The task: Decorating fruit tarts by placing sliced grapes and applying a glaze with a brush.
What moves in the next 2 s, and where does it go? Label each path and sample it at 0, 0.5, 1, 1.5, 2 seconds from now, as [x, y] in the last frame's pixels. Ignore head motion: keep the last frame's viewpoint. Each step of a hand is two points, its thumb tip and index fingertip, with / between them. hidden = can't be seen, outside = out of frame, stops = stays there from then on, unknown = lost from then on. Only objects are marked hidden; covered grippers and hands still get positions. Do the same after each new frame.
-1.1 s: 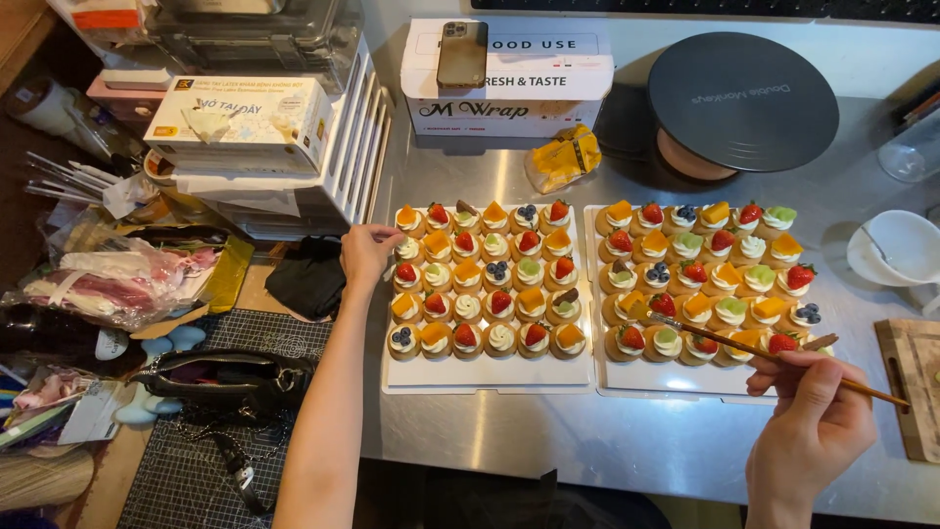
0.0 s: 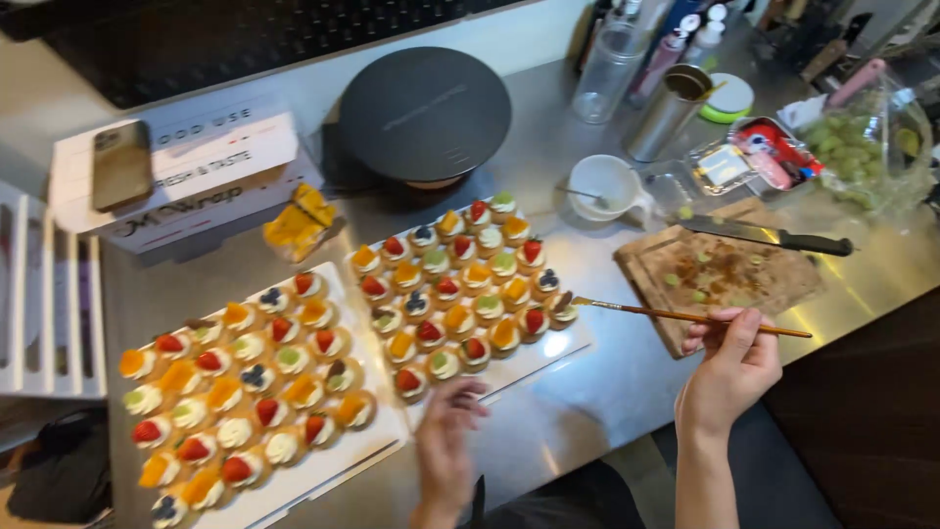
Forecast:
wooden-handled glazing brush: [690, 317] [929, 293] [794, 236] [636, 264] [463, 323]
green grape slice: hidden hidden [659, 262] [500, 298] [92, 383]
left hand: [449, 419]/[465, 390] [658, 289]/[654, 269] [650, 269]/[645, 260] [496, 315]/[488, 303] [95, 399]/[85, 390]
right hand: [758, 313]/[725, 318] outside [838, 223]/[807, 235] [665, 251]/[639, 260] [486, 315]/[478, 326]

